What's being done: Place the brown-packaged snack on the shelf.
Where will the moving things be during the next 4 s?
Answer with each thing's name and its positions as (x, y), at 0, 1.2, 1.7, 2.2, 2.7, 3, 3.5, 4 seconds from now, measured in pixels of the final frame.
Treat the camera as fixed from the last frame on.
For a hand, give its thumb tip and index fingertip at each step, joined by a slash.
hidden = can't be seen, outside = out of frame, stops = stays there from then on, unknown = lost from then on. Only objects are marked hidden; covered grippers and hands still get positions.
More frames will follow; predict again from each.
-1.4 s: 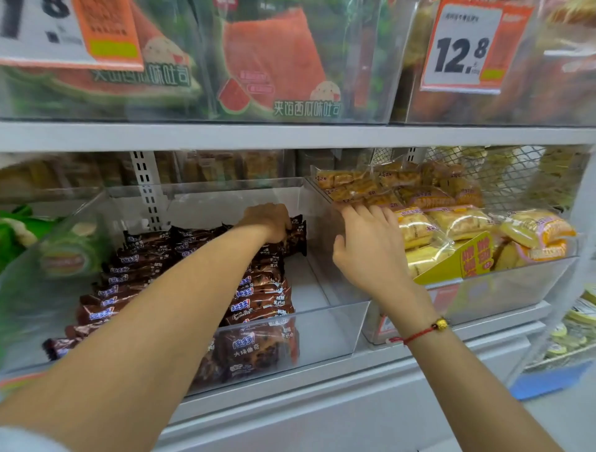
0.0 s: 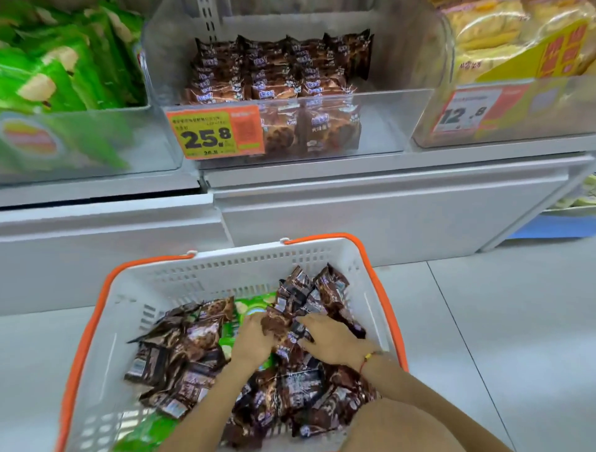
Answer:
brown cookie packet: (278, 325) (330, 117) (351, 14) (360, 50) (359, 58) (358, 55) (358, 62) (350, 60)
left hand: (271, 334)/(271, 318) (318, 133)/(318, 106) (351, 26)/(334, 20) (350, 55)/(353, 39) (357, 51)/(364, 40) (353, 55)/(365, 34) (346, 60)/(369, 44) (354, 30)/(370, 13)
right hand: (300, 338)/(298, 313) (344, 110)/(346, 103) (422, 46)/(431, 20) (424, 39)/(429, 14) (425, 36)/(429, 13) (425, 39)/(429, 13) (424, 39)/(428, 11) (416, 51)/outside

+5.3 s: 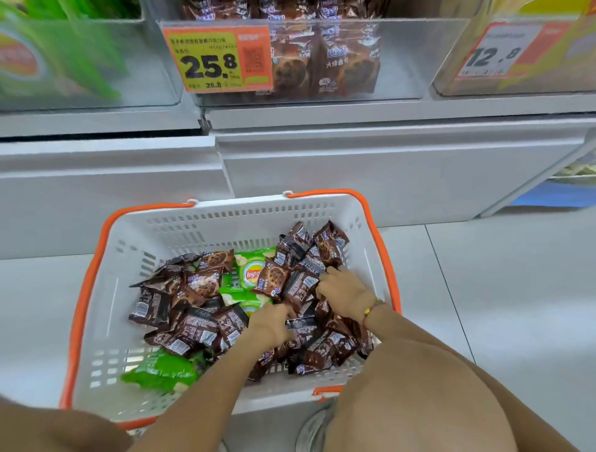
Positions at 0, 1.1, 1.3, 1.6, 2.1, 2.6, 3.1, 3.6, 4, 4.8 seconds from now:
brown cookie packet: hidden (328, 159) (337, 131) outside outside outside (386, 5) (382, 6) (387, 2) (387, 2)
left hand: (299, 336)/(295, 313) (315, 156)/(333, 168) (323, 125)/(340, 132) (368, 9)/outside outside outside (376, 6)/outside outside outside (291, 274)/(295, 265)
right hand: (331, 292)/(321, 292) (349, 149)/(351, 139) (358, 129)/(355, 121) outside outside outside outside outside outside (332, 265)/(324, 257)

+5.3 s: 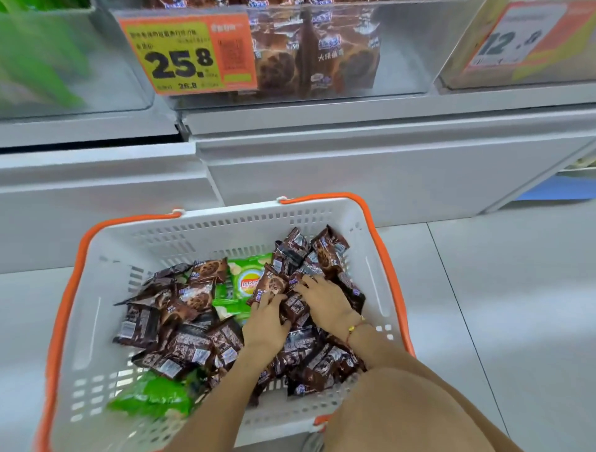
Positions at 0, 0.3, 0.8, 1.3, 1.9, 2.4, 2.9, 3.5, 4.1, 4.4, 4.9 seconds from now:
brown cookie packet: hidden (298, 289) (315, 189) outside outside outside outside outside outside stops
left hand: (288, 319)/(284, 291) (295, 295)/(291, 295) (314, 204)/(309, 194) outside outside outside outside outside (361, 31)/outside (303, 206)/(313, 196) (268, 289)/(260, 273)
right hand: (316, 304)/(296, 282) (304, 287)/(308, 278) (333, 175)/(329, 171) outside outside outside outside outside (423, 94)/(417, 63) (362, 227)/(345, 214) (297, 295)/(286, 266)

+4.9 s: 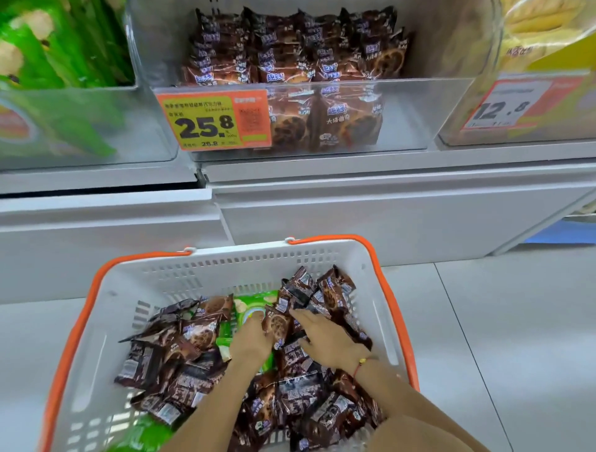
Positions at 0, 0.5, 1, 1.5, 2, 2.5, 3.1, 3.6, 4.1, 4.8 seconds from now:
brown cookie packet: (276, 326) (279, 333) (328, 221) outside (398, 40) (395, 63) (390, 69) stops
left hand: (272, 328)/(264, 312) (279, 336)/(271, 319) (319, 223)/(323, 214) outside (390, 41)/(389, 10) (392, 59)/(397, 37) (402, 35)/(409, 19) (339, 163)/(351, 144) (297, 296)/(293, 280) (307, 283)/(309, 275)
right hand: (301, 336)/(291, 306) (286, 328)/(288, 315) (334, 213)/(329, 199) outside (481, 19)/outside (481, 23)/outside (466, 42)/outside (405, 208)/(387, 197) (336, 317)/(326, 285) (330, 262)/(326, 286)

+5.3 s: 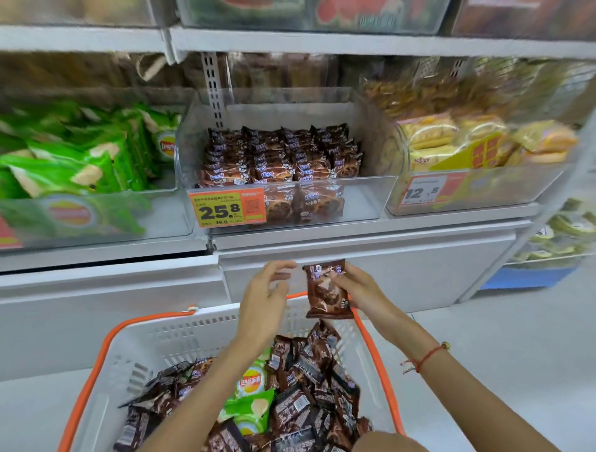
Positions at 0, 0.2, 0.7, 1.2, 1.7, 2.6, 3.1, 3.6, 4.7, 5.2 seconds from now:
brown cookie packet: (328, 289) (336, 279) (365, 169) (353, 122) (357, 163) (353, 172) (352, 165) (352, 165) (352, 165) hidden
brown cookie packet: hidden hidden hidden hidden hidden hidden hidden (320, 333) (318, 329) (360, 169)
left hand: (284, 282)/(299, 263) (328, 261)/(325, 247) (362, 181)/(350, 165) (350, 136)/(340, 130) (348, 163)/(350, 150) (350, 167)/(353, 155) (344, 168)/(353, 159) (291, 350)/(296, 342) (309, 340)/(308, 328) (352, 190)/(354, 179)
right hand: (328, 272)/(319, 271) (328, 256)/(317, 252) (381, 168)/(388, 152) (391, 146)/(395, 118) (395, 147)/(396, 120) (393, 149)/(394, 121) (386, 197)/(383, 173) (329, 348)/(318, 334) (308, 303)/(323, 317) (356, 166)/(366, 140)

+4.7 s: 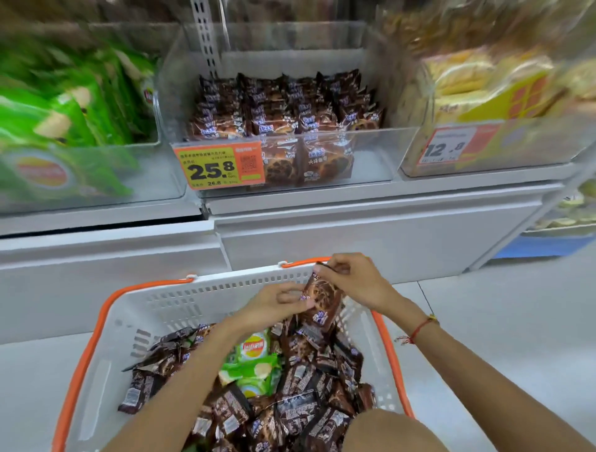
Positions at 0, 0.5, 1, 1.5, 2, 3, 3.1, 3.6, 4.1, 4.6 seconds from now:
brown cookie packet: (322, 297) (377, 113) (379, 87) (374, 120) (372, 121) (366, 115) stops
brown cookie packet: hidden hidden hidden hidden hidden hidden hidden (311, 327) (306, 336) (323, 266)
left hand: (312, 308)/(312, 296) (366, 139)/(369, 126) (373, 100)/(363, 91) (365, 125)/(364, 109) (362, 125)/(361, 104) (318, 204)/(328, 191) (307, 253)/(314, 239) (310, 376)/(300, 351) (303, 357)/(294, 336) (313, 263)/(319, 264)
right hand: (312, 270)/(328, 285) (373, 108)/(386, 75) (422, 80)/(418, 58) (424, 83)/(419, 58) (423, 85)/(420, 57) (371, 263)/(358, 261) (351, 292)/(341, 288) (337, 338)/(318, 297) (318, 322)/(311, 299) (334, 243)/(330, 254)

